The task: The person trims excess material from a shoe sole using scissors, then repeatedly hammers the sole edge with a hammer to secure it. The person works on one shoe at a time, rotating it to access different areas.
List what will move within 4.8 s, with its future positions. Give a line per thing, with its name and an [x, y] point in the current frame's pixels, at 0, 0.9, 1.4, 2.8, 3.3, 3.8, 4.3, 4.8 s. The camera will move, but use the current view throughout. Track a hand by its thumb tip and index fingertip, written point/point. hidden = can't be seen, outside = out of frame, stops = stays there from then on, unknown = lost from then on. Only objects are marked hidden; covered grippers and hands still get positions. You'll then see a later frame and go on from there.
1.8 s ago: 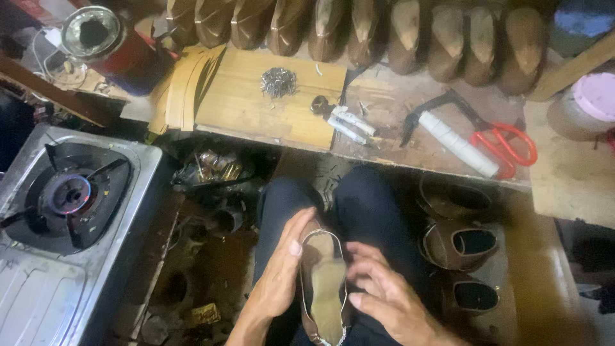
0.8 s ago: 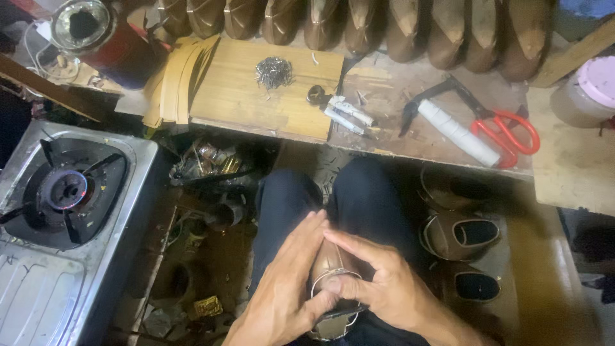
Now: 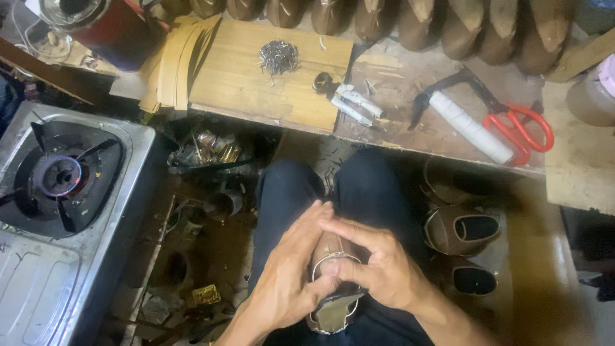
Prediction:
brown leather shoe on a last: [333, 279] [333, 281] [327, 276] [348, 272] [356, 266] [376, 270] [380, 271] [382, 265]
metal pincers with white-wrapped handles: [346, 98] [346, 98] [346, 98] [571, 251] [415, 313] [421, 305] [421, 300] [433, 288]
left hand: [333, 278]/[326, 210] [336, 270]/[329, 214] [334, 266]/[313, 210] [373, 299]/[335, 211] [384, 297]/[346, 216] [397, 319]/[378, 230] [387, 295]/[378, 229] [375, 286]/[380, 227]
right hand: [329, 269]/[324, 221] [333, 261]/[328, 225] [360, 128]/[366, 101] [517, 259]/[462, 201] [414, 330]/[410, 336] [427, 323]/[406, 304] [418, 309]/[398, 307] [423, 299]/[418, 308]

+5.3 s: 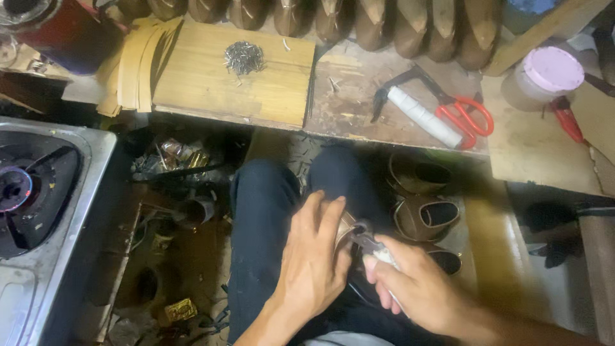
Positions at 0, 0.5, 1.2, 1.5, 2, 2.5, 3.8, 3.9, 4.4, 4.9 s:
brown leather shoe on a last: [342, 238] [337, 237] [337, 234] [337, 235] [341, 236] [334, 231] [312, 257] [314, 256] stops
metal pincers with white-wrapped handles: [381, 255] [365, 254] [376, 248] [380, 251] [376, 252] [367, 245] [360, 293] stops
left hand: [341, 251]/[339, 199] [335, 245]/[329, 197] [336, 249]/[328, 197] [335, 251]/[324, 197] [339, 253]/[329, 198] [334, 250]/[324, 196] [288, 234]/[298, 196] [293, 240]/[299, 199] [333, 265]/[310, 201] [320, 249]/[303, 193]
right hand: [373, 264]/[367, 266] [355, 259]/[353, 263] [373, 257]/[367, 249] [377, 262]/[367, 261] [371, 261]/[362, 260] [358, 253]/[346, 235] [330, 247]/[319, 252] [331, 247]/[322, 255] [331, 247]/[332, 248] [334, 235]/[355, 241]

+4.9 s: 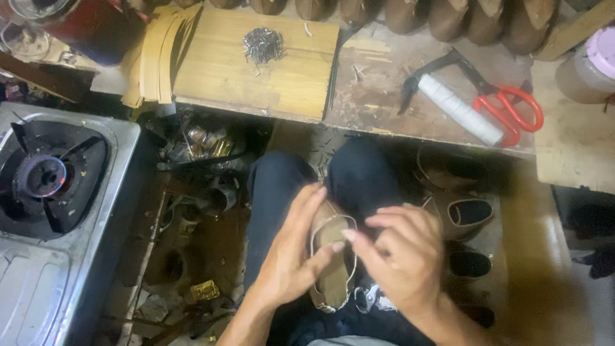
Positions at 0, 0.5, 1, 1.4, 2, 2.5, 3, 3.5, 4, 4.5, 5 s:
brown leather shoe on a last: [332, 258] [310, 254] [342, 254] [351, 246] [347, 240] [332, 254] [372, 248] [374, 241] [388, 221] [351, 225] [361, 201]
metal pincers with white-wrapped handles: [379, 300] [389, 307] [392, 266] [393, 264] [387, 256] [484, 264] [410, 273] [419, 268] [438, 261] [426, 255] [410, 246]
left hand: [335, 249]/[320, 190] [309, 227]/[294, 177] [347, 254]/[335, 196] [357, 268]/[347, 204] [350, 260]/[344, 200] [338, 243]/[318, 188] [372, 279]/[369, 208] [374, 274]/[374, 205] [377, 247]/[405, 180] [320, 270]/[308, 215] [361, 229]/[367, 166]
right hand: [351, 237]/[373, 244] [390, 322]/[388, 289] [398, 285]/[383, 277] [406, 283]/[379, 261] [377, 265]/[366, 241] [461, 296]/[439, 215] [418, 297]/[391, 278] [408, 277]/[399, 255] [425, 266]/[423, 245] [414, 252]/[413, 254] [397, 252]/[396, 240]

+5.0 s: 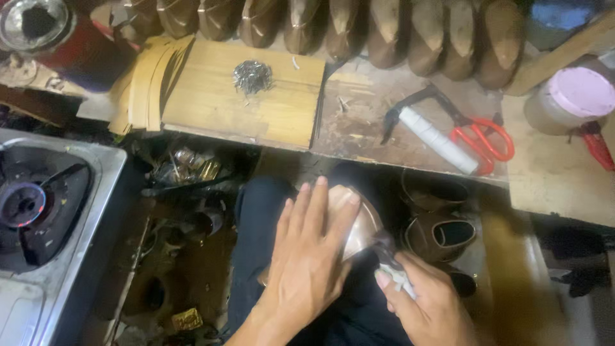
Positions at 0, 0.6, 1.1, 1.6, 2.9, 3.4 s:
brown leather shoe on a last: [346, 231] [328, 241] [329, 235] [328, 226] [335, 239] [356, 259]
metal pincers with white-wrapped handles: [395, 273] [376, 273] [378, 269] [361, 262] [392, 265] [409, 295]
left hand: [347, 258]/[352, 198] [326, 269]/[327, 206] [324, 261]/[326, 197] [327, 249]/[328, 190] [357, 244]/[375, 203] [358, 288]/[352, 233]
right hand: [383, 280]/[381, 267] [380, 290]/[356, 279] [369, 272]/[361, 279] [349, 262]/[342, 267] [384, 265]/[379, 273] [405, 300]/[395, 289]

